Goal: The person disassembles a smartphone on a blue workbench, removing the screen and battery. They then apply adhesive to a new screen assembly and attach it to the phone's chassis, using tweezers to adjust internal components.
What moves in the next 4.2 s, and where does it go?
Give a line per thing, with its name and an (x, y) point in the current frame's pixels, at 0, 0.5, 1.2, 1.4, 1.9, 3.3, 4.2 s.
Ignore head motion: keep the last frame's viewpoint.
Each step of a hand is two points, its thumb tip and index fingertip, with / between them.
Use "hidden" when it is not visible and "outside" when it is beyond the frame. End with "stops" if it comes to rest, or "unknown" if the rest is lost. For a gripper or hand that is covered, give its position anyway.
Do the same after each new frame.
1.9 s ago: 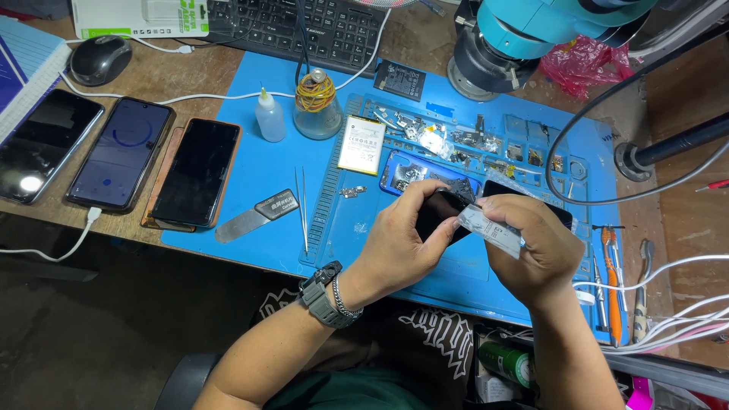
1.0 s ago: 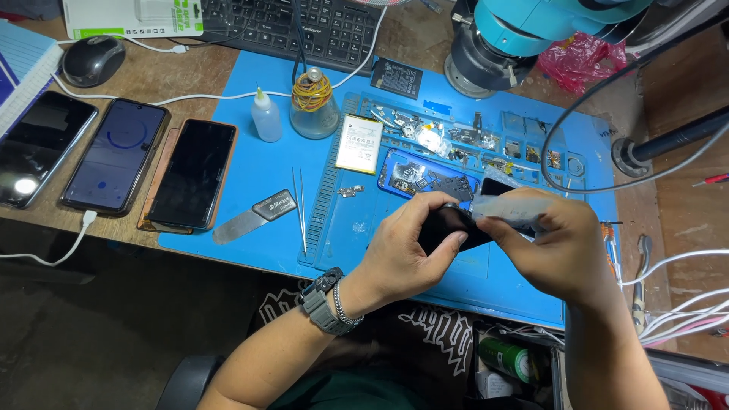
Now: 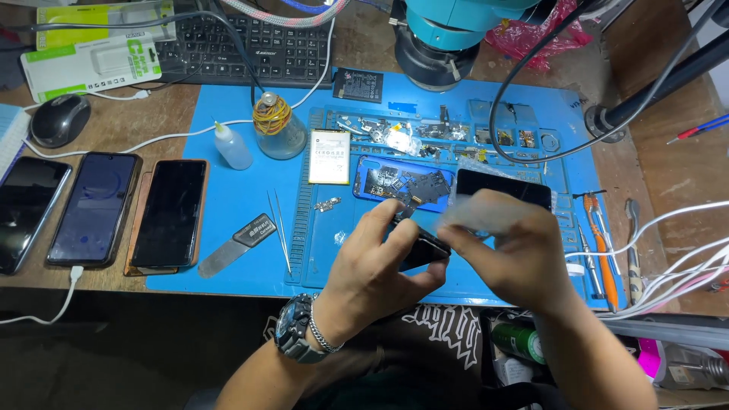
translucent printed plastic pry card: (484, 216) (493, 302) (470, 272) (467, 268) (480, 255) stops
old phone screen with flex cable: (417, 251) (402, 271) (388, 272) (373, 284) (369, 287) (296, 247) (219, 285)
phone chassis with silver plate: (423, 241) (409, 263) (401, 264) (382, 261) (394, 261) (466, 222) (446, 224)
left hand: (440, 253)/(418, 232) (428, 291)/(391, 259) (419, 289)/(375, 260) (401, 315)/(365, 271) (394, 329)/(363, 253) (329, 256)/(301, 202) (192, 279)/(216, 261)
right hand: (437, 227)/(436, 228) (441, 295)/(456, 285) (415, 293)/(403, 285) (450, 292)/(448, 268) (397, 270)/(388, 261) (461, 229)/(467, 229) (449, 236)/(457, 262)

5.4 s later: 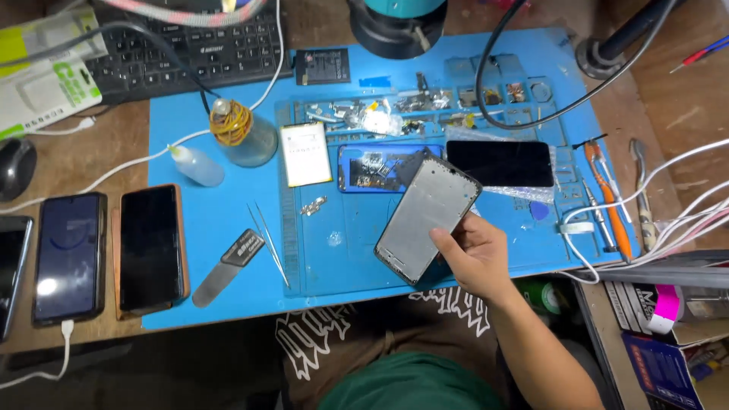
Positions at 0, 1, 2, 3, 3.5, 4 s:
phone chassis with silver plate: (427, 219) (333, 213) (396, 305) (390, 321) (401, 321) (410, 320)
phone motherboard: hidden (435, 215) (422, 266) (399, 282) (404, 286) (409, 286)
left hand: (90, 259)/(91, 225) (338, 197)/(320, 164) (410, 286)/(412, 256) (396, 280)/(402, 275) (403, 285)/(401, 288) (409, 292)/(403, 292)
right hand: (430, 221)/(433, 231) (447, 231)/(430, 202) (435, 253)/(416, 246) (412, 271)/(405, 265) (420, 287)/(421, 286) (429, 290)/(438, 298)

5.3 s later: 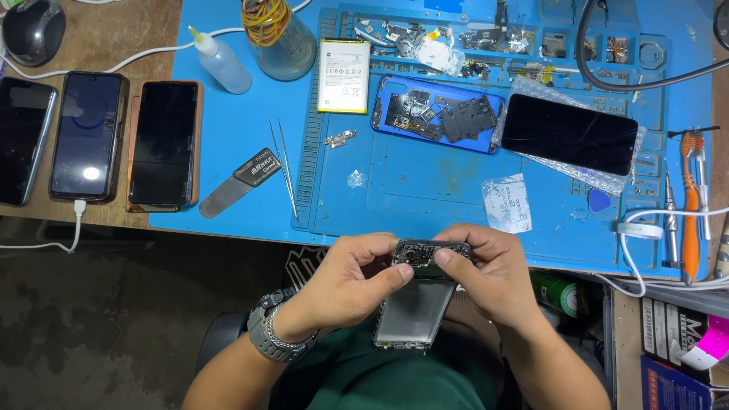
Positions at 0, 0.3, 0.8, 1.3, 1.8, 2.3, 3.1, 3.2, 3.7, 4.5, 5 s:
phone chassis with silver plate: (419, 295) (429, 296) (420, 300) (418, 298) (413, 296) (380, 350) (429, 241) (429, 239) (422, 246) (420, 269) (403, 224)
phone motherboard: (429, 260) (435, 262) (425, 256) (422, 254) (419, 255) (385, 310) (430, 217) (430, 212) (423, 219) (414, 227) (368, 194)
left hand: (408, 268)/(415, 273) (411, 273)/(422, 276) (397, 266)/(403, 276) (394, 260)/(399, 274) (397, 268)/(409, 254) (370, 328)/(378, 296) (412, 221)/(423, 170) (412, 221)/(423, 169) (403, 224)/(414, 175) (413, 234)/(415, 209) (374, 199)/(357, 208)
right hand: (437, 254)/(429, 250) (439, 254)/(437, 250) (439, 262)/(436, 264) (435, 263)/(433, 264) (449, 249)/(449, 237) (416, 302)/(412, 299) (499, 191)/(483, 183) (495, 192)/(477, 184) (478, 196)/(465, 189) (446, 229)/(454, 240) (405, 279)/(433, 209)

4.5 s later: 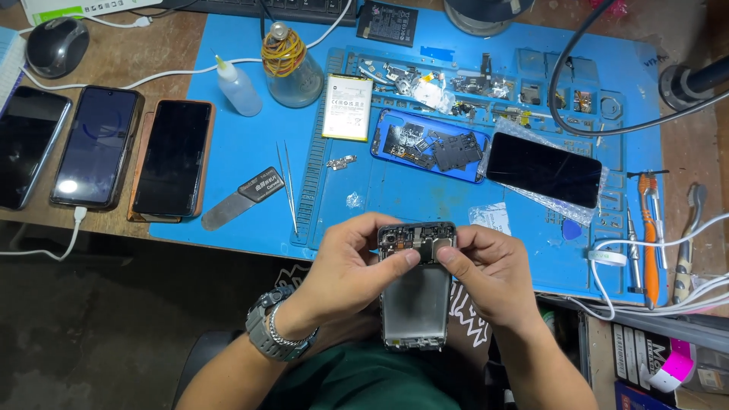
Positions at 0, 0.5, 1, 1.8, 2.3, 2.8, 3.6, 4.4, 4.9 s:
phone chassis with silver plate: (416, 286) (400, 244) (416, 234) stops
phone motherboard: (417, 243) (374, 213) (376, 222) (362, 214) stops
black motherboard cover with camera lens: (457, 150) (457, 150) (457, 150) (460, 160) (381, 230) (370, 291) (409, 209) (377, 223) (378, 219)
left hand: (412, 252)/(414, 229) (374, 219)/(358, 227) (382, 243)/(383, 218) (362, 233)/(359, 218) (369, 236)/(368, 228) (380, 278)/(390, 234) (342, 241)/(356, 200) (357, 246)/(363, 227) (360, 242)/(365, 217)
right hand: (440, 249)/(447, 260) (400, 297)/(429, 231) (434, 264)/(431, 215) (480, 161)/(475, 153) (381, 274)/(415, 218) (389, 321)/(375, 274) (412, 239)/(423, 210) (385, 252)/(386, 230) (388, 249)/(391, 221)

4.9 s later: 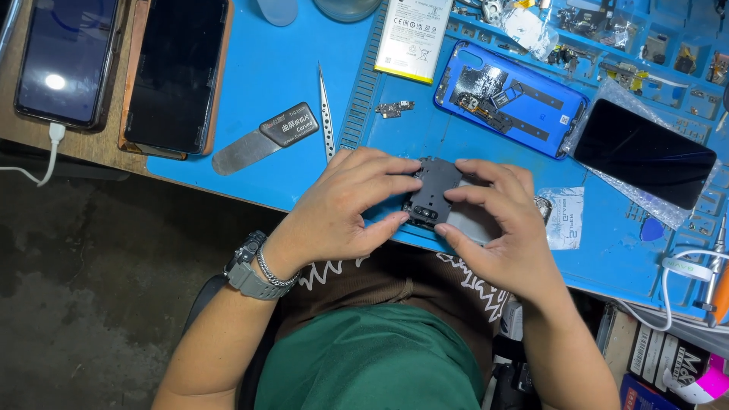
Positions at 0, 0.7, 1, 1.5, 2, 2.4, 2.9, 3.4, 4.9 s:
black motherboard cover with camera lens: (433, 191) (509, 161) (497, 170) (458, 186) (430, 193) (429, 195) (433, 195) (504, 185) (428, 191)
right hand: (438, 228)/(448, 195) (504, 200)/(526, 178) (493, 207)/(514, 187) (457, 222)/(472, 202) (433, 230)/(449, 188) (431, 234)/(451, 184) (435, 231)/(458, 177) (500, 223)/(540, 174) (436, 227)/(457, 170)

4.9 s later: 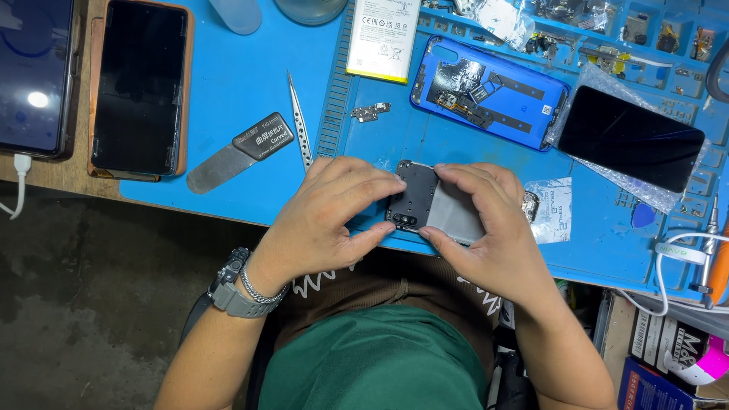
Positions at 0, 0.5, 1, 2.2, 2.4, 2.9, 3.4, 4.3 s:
black motherboard cover with camera lens: (412, 196) (414, 197) (417, 198) (529, 210) (525, 210) (519, 210) (431, 203) (610, 235)
left hand: (394, 229)/(402, 190) (396, 228)/(402, 187) (397, 228)/(401, 188) (413, 236)/(412, 196) (413, 236)/(407, 197) (415, 234)/(411, 194) (409, 235)/(386, 198) (417, 249)/(419, 206)
right hand: (422, 232)/(439, 173) (414, 239)/(450, 157) (408, 235)/(428, 156) (512, 245)/(571, 180) (510, 243)/(567, 180) (498, 241)/(552, 183) (426, 238)/(447, 167) (578, 262)/(649, 218)

